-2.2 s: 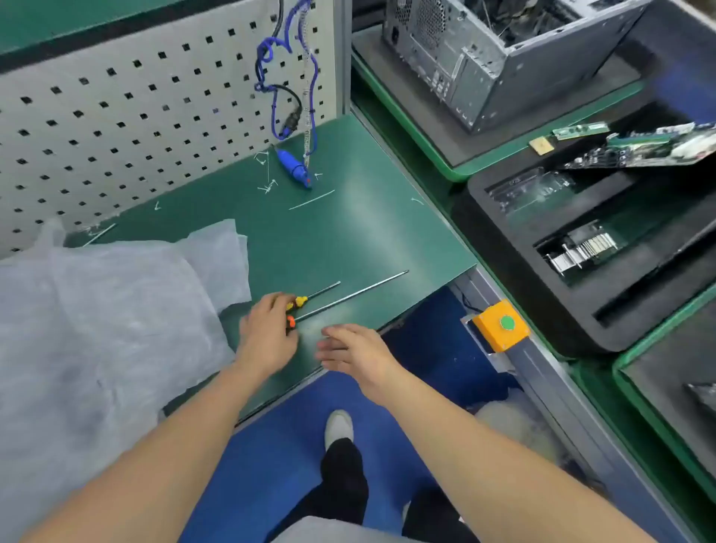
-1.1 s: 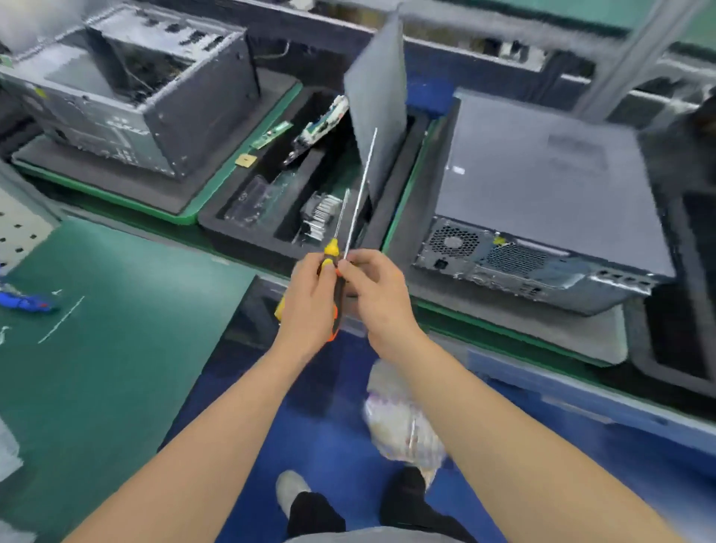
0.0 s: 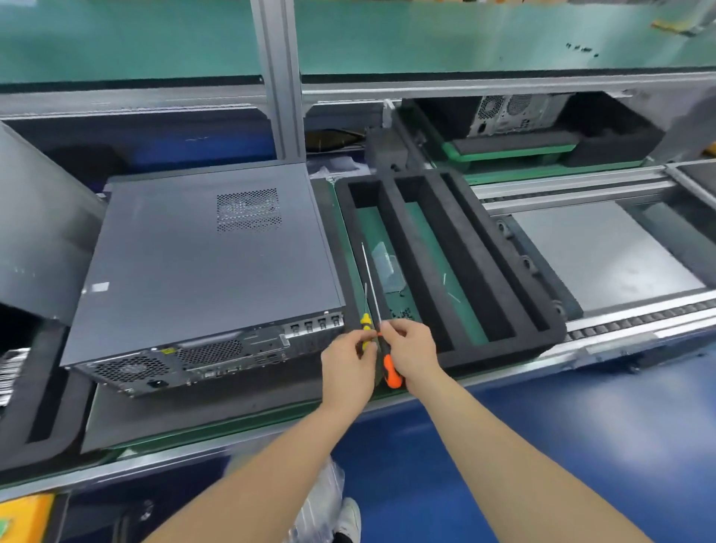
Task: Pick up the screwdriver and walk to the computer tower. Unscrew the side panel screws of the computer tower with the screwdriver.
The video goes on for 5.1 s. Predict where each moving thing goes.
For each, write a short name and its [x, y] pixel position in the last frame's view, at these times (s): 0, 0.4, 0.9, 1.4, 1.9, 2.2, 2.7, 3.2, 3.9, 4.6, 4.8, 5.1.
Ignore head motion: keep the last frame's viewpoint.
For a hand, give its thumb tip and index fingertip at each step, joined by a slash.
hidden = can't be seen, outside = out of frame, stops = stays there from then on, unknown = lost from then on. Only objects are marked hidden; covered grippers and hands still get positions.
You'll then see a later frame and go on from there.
yellow and black screwdriver: [367, 321] [357, 327] [356, 345] [356, 345] [356, 345] [356, 345] [350, 328] [356, 310] [306, 361] [313, 356] stops
long orange-handled screwdriver: [379, 321] [369, 320] [368, 329] hidden hidden hidden hidden hidden [316, 335] stops
dark gray computer tower: [210, 274] [210, 274] [210, 274] [208, 269] [189, 263] stops
dark gray vented side panel: [208, 260] [208, 260] [208, 260] [204, 249] [187, 243] [190, 239] [192, 245] stops
left hand: [371, 344]/[376, 331] [371, 358]/[376, 348] [352, 354]/[350, 342] [222, 340]/[199, 356] [47, 339]/[23, 345] [64, 317]/[50, 322] [131, 373]/[134, 383] [293, 336]/[306, 339] [302, 325]/[316, 317] [304, 321]/[318, 308] stops
right hand: [386, 322]/[378, 328] [367, 322]/[368, 322] [369, 308]/[364, 304] [325, 291]/[327, 271] [283, 282]/[302, 261] [299, 276]/[310, 254] [334, 336]/[356, 340] [351, 320]/[357, 339] [304, 361]/[298, 376] [315, 357]/[305, 372] [316, 353]/[305, 370] [311, 355]/[299, 370]

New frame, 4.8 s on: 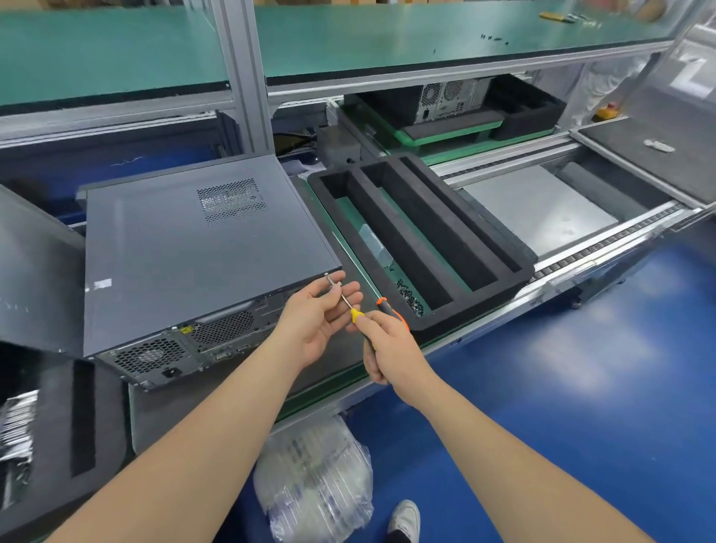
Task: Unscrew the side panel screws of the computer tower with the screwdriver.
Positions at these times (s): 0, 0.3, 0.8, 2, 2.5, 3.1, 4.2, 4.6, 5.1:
right hand: [359, 313]/[351, 331] [355, 316]/[344, 334] [351, 310]/[353, 329] [360, 306]/[346, 327] [356, 310]/[367, 314] [348, 306]/[343, 330] [351, 312]/[367, 315] [341, 306]/[359, 311] [350, 308]/[354, 332]

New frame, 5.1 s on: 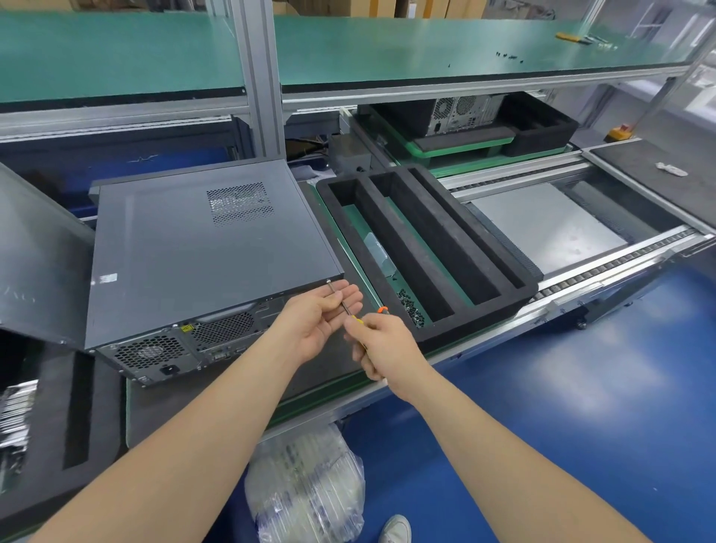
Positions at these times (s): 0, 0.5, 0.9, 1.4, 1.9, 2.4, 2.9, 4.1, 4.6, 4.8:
yellow and black screwdriver: [357, 320] [356, 323] [356, 335] [359, 322] [360, 341] [282, 364] [197, 391] [181, 399] [195, 374] [185, 380]
small metal screw: [328, 282] [329, 282] [329, 283] [331, 287] [324, 314] hidden hidden hidden hidden hidden
left hand: [341, 300]/[348, 287] [344, 298]/[348, 287] [341, 298]/[346, 287] [331, 285]/[341, 286] [325, 300]/[334, 296] [245, 322]/[262, 315] [181, 343]/[196, 333] [181, 340]/[197, 327] stops
right hand: [349, 317]/[352, 341] [352, 298]/[347, 335] [347, 319]/[348, 340] [348, 325]/[367, 319] [348, 342]/[361, 345] [273, 362]/[278, 380] [192, 379]/[186, 396] [174, 371]/[167, 411] [169, 368]/[197, 400] [191, 365]/[167, 394]

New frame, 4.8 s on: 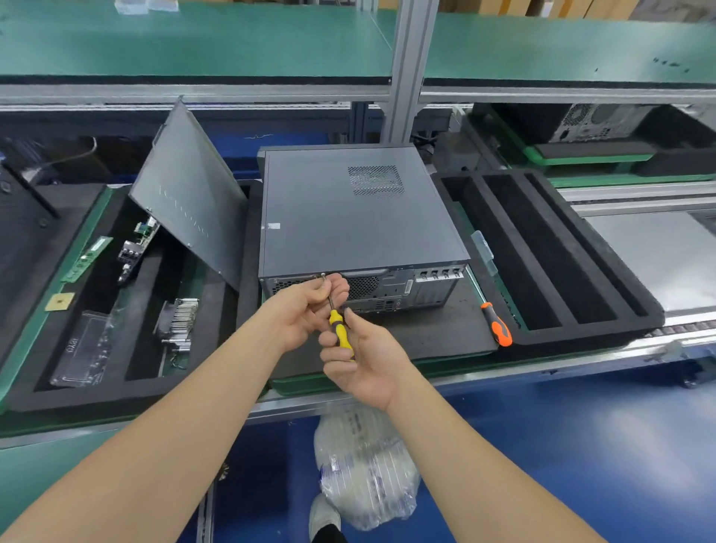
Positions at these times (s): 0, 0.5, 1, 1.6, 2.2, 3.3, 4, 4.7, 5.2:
yellow and black screwdriver: [336, 319] [336, 316] [331, 320] [337, 320] [333, 319] [329, 320] [333, 338] [340, 317] [338, 320]
right hand: [339, 309]/[324, 326] [335, 322]/[344, 299] [330, 313]/[317, 326] [330, 318]/[337, 306] [332, 308]/[319, 327] [327, 311]/[313, 334] [325, 301]/[324, 336] [329, 314]/[342, 313] [342, 305]/[323, 327]

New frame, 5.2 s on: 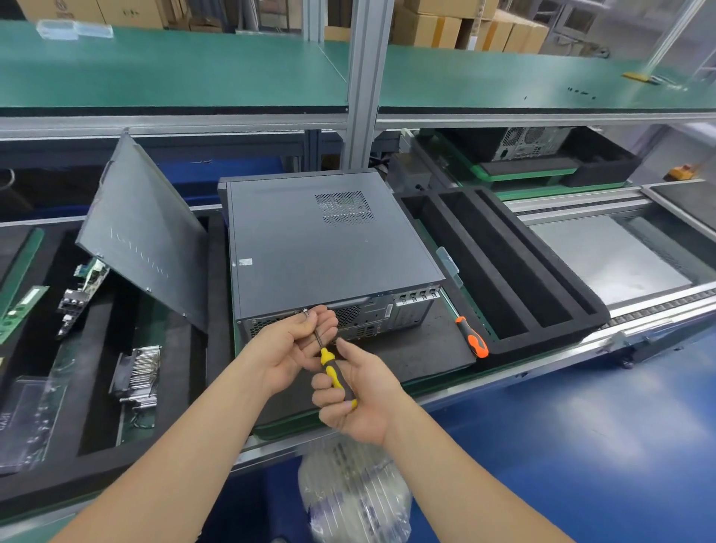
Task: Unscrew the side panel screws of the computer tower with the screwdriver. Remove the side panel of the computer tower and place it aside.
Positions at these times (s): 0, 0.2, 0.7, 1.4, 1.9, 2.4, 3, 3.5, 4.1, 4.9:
yellow and black screwdriver: [327, 357] [323, 357] [327, 358] [353, 368] [429, 354] [530, 316] [534, 309] [514, 301] [434, 316] [432, 319]
small metal screw: [305, 311] [305, 311] [305, 312] [293, 354] [406, 329] [492, 310] [478, 292] hidden hidden hidden
left hand: [318, 318]/[329, 312] [316, 318]/[328, 312] [306, 314]/[317, 315] [300, 334]/[314, 329] [385, 385]/[400, 362] [497, 293]/[505, 296] [477, 290]/[471, 289] [496, 282]/[495, 277] [417, 342]/[422, 332] [342, 259]/[350, 244]
right hand: [330, 340]/[313, 367] [316, 346]/[312, 365] [305, 356]/[330, 365] [344, 365]/[340, 378] [417, 350]/[415, 356] [523, 311]/[519, 314] [530, 305]/[524, 308] [510, 291]/[503, 294] [434, 312]/[441, 309] [356, 311]/[346, 320]

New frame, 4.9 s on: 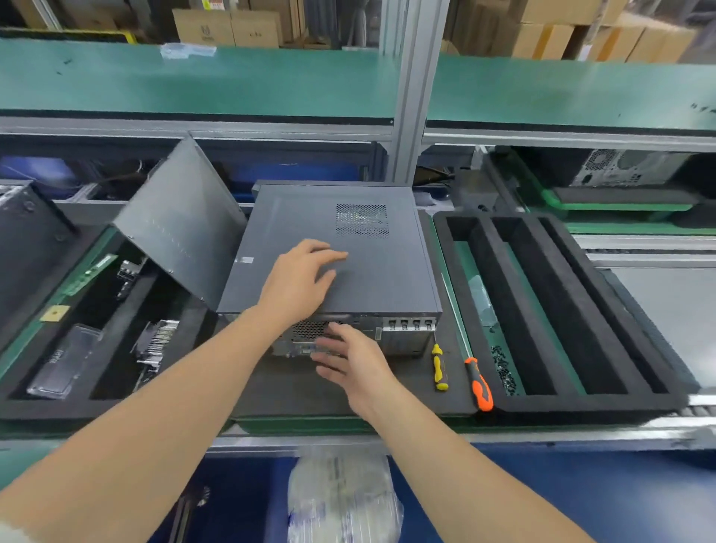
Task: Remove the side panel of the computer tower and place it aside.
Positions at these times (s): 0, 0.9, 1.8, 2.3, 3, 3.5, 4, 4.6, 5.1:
dark gray vented side panel: [333, 249] [335, 250] [515, 177] [633, 183] [604, 226] [589, 227] stops
translucent white packing bag: hidden hidden [373, 268] [373, 268] [373, 268] [373, 268] [373, 268] [334, 266] [346, 250]
left hand: [330, 271]/[343, 257] [326, 273]/[343, 260] [528, 171]/[537, 170] [701, 135]/[681, 140] [645, 173]/[614, 175] [619, 198]/[609, 190] [446, 188]/[461, 183] [332, 268]/[316, 264] [331, 244]/[331, 232]
right hand: [331, 326]/[324, 333] [320, 300]/[308, 310] [532, 188]/[526, 182] [701, 126]/[699, 139] [623, 156]/[639, 172] [592, 178]/[609, 180] [453, 160]/[455, 155] [347, 294]/[372, 255] [347, 260]/[360, 232]

